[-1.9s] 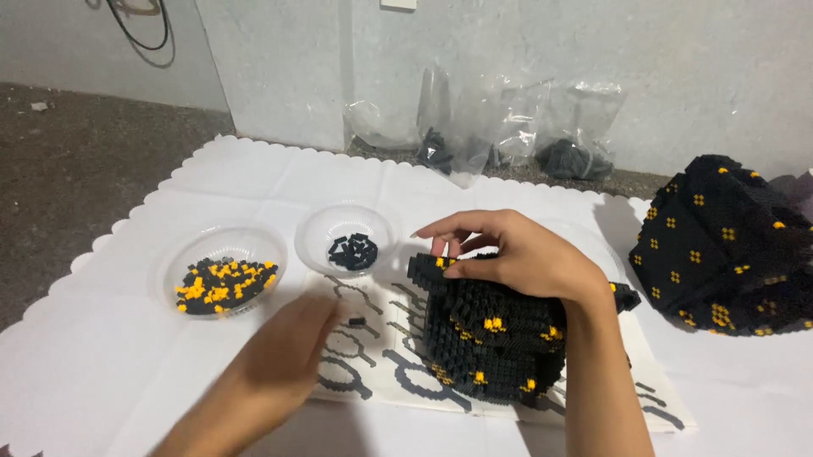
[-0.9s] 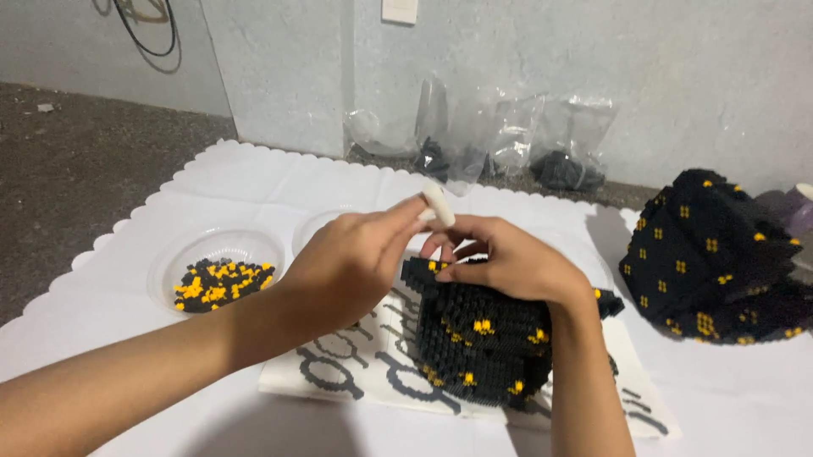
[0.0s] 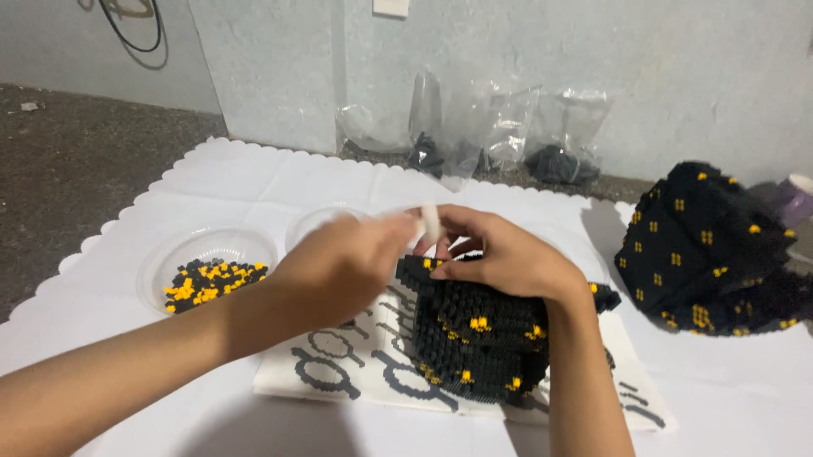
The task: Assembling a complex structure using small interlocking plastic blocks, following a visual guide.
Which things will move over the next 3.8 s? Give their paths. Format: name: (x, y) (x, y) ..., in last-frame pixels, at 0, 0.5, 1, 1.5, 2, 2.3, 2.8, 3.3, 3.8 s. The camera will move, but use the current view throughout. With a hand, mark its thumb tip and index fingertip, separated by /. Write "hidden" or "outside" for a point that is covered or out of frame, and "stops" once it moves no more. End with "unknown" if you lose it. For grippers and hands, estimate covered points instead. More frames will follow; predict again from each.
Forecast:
small white toy hammer: (428, 225) (434, 245) (415, 217) (406, 239) (391, 242) (393, 215) (312, 292) (242, 342) (242, 342)
small black rectangular block: (344, 323) (344, 323) (344, 323) (344, 323) (344, 323) (344, 323) (344, 323) (366, 287) (397, 234)
left hand: (399, 263)/(401, 238) (419, 264)/(389, 258) (400, 230)/(410, 236) (400, 262)/(408, 235) (390, 256)/(392, 236) (407, 237)/(423, 207) (295, 311)/(323, 294) (345, 327)/(359, 308) (400, 236)/(409, 233)
right hand: (434, 274)/(409, 217) (437, 274)/(412, 221) (437, 276)/(410, 227) (434, 274)/(411, 225) (437, 277)/(414, 233) (431, 280)/(418, 254) (431, 272)/(413, 261) stops

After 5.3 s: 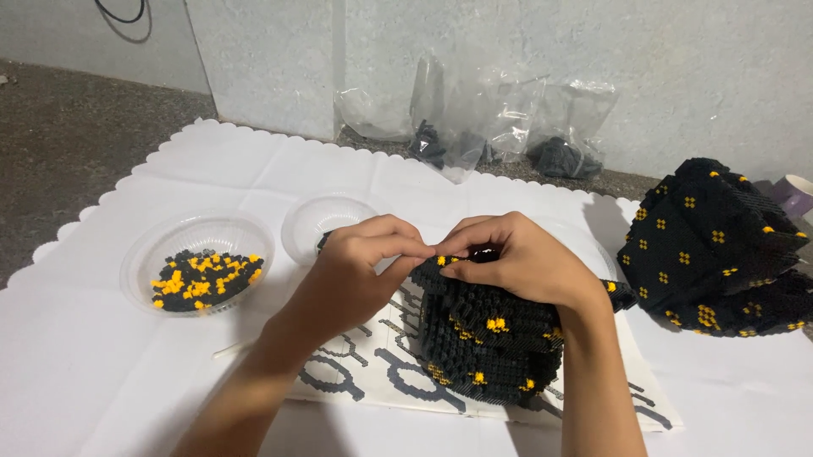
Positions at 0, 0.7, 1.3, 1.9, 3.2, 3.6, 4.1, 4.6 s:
small white toy hammer: (241, 348) (241, 348) (241, 348) (241, 348) (312, 313) (387, 241) (444, 203) (449, 247)
left hand: (417, 253)/(430, 261) (418, 251)/(428, 266) (412, 247)/(423, 268) (413, 250)/(423, 252) (311, 325)/(308, 305) (354, 269)/(371, 244) (408, 212)/(442, 220) (411, 252)/(435, 227)
right hand: (448, 275)/(430, 261) (447, 276)/(431, 263) (447, 274)/(431, 263) (445, 276)/(426, 258) (442, 276)/(413, 228) (446, 277)/(417, 228) (449, 277)/(422, 219) (452, 279)/(427, 222)

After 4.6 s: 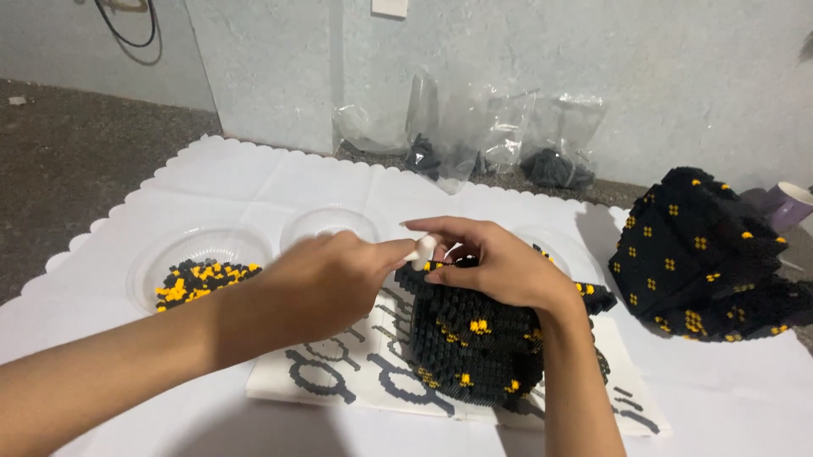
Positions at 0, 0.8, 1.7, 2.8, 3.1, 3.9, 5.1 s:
small white toy hammer: (422, 250) (410, 236) (408, 235) (411, 226) (386, 252) (308, 317) (308, 317)
black and yellow block structure with projecting arms: (479, 331) (480, 330) (478, 333) (476, 333) (476, 333) (464, 328) (463, 327)
left hand: (390, 256)/(414, 234) (377, 233)/(397, 236) (354, 264)/(388, 232) (370, 247)/(421, 217) (367, 269)/(388, 249) (369, 269)/(378, 263) (370, 291)/(400, 260)
right hand: (432, 282)/(411, 230) (434, 278)/(408, 233) (432, 279)/(414, 236) (430, 280)/(410, 245) (431, 279)/(408, 235) (423, 282)/(397, 239) (422, 274)/(391, 239)

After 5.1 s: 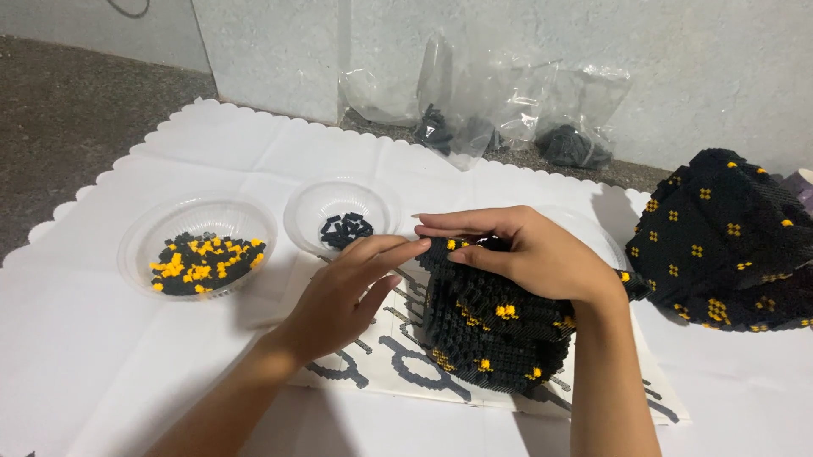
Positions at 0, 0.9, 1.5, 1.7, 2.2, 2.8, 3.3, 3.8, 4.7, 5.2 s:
black and yellow block structure with projecting arms: (499, 316) (501, 316) (500, 316) (498, 316) (503, 316) (499, 310) (500, 309) (502, 313) (500, 326) (505, 336)
left hand: (393, 273)/(427, 240) (347, 223)/(357, 201) (206, 256)/(235, 252) (192, 254)/(236, 234) (362, 200)/(372, 195) (415, 231)/(420, 224) (372, 200)/(371, 190) (416, 223)/(416, 214) (428, 250)/(418, 247) (428, 257)/(415, 254)
right hand: (453, 256)/(418, 216) (451, 260)/(420, 214) (456, 259)/(424, 211) (453, 258)/(423, 213) (455, 257)/(422, 210) (453, 249)/(428, 209) (449, 245)/(429, 209) (449, 244)/(436, 232) (450, 260)/(455, 240) (453, 271)/(457, 248)

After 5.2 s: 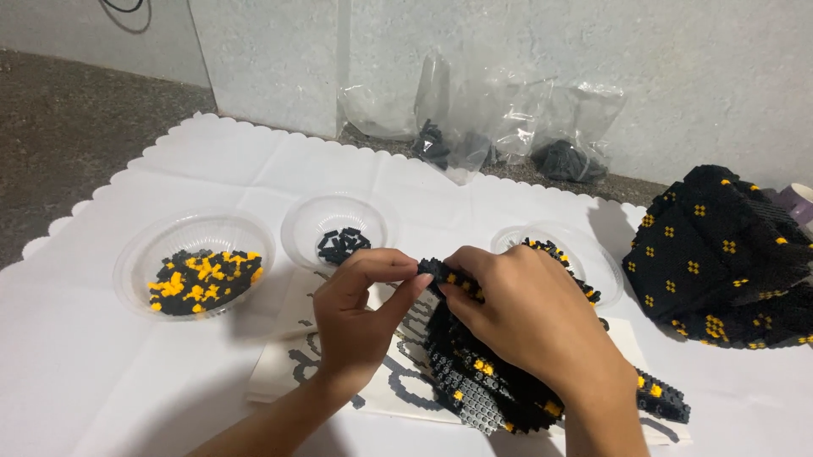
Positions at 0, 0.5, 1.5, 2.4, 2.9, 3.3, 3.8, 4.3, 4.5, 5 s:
black and yellow block structure with projecting arms: (500, 358) (500, 358) (500, 359) (498, 356) (497, 352) (498, 332) (496, 332) (495, 336) (495, 337) (498, 348)
left hand: (423, 279)/(411, 276) (422, 276)/(411, 281) (422, 274)/(411, 281) (419, 279)/(419, 272) (411, 276)/(420, 265) (415, 260)/(427, 241) (416, 259)/(429, 243) (419, 257)/(424, 246) (416, 257)/(422, 245) (424, 270)/(420, 259)
right hand: (448, 292)/(453, 267) (446, 294)/(454, 271) (445, 291)/(457, 276) (446, 289)/(457, 278) (446, 284)/(468, 288) (443, 266)/(450, 273) (447, 263)/(435, 248) (444, 269)/(431, 250) (445, 268)/(435, 252) (450, 283)/(450, 255)

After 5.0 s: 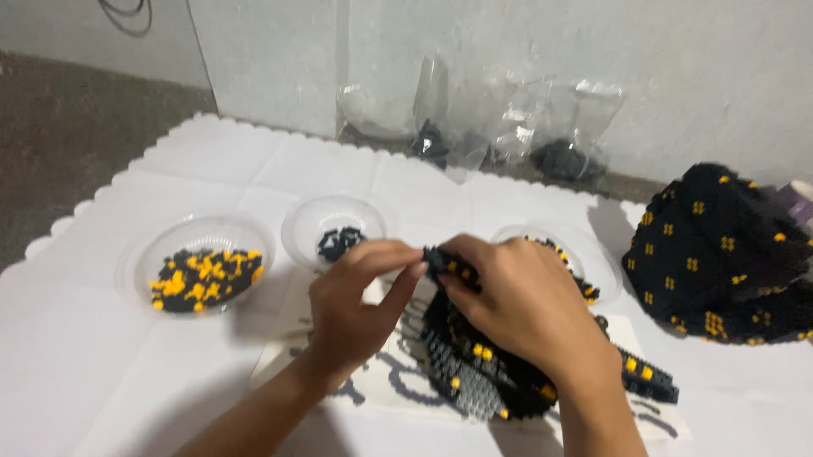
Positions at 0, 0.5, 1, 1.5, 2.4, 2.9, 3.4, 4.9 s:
small white toy hammer: (282, 336) (282, 336) (282, 336) (282, 336) (282, 336) (324, 327) (343, 323) (427, 269)
black and yellow block structure with projecting arms: (495, 345) (496, 348) (494, 347) (495, 349) (489, 345) (485, 326) (495, 334) (502, 332)
left hand: (420, 267)/(417, 256) (420, 269)/(411, 265) (417, 263)/(411, 266) (416, 268)/(412, 267) (409, 263)/(405, 265) (410, 260)/(417, 239) (333, 320)/(329, 293) (358, 286)/(371, 280)
right hand: (447, 281)/(447, 253) (444, 284)/(447, 258) (441, 283)/(451, 262) (444, 287)/(457, 269) (441, 279)/(453, 267) (442, 263)/(446, 262) (447, 278)/(412, 225) (452, 269)/(419, 215)

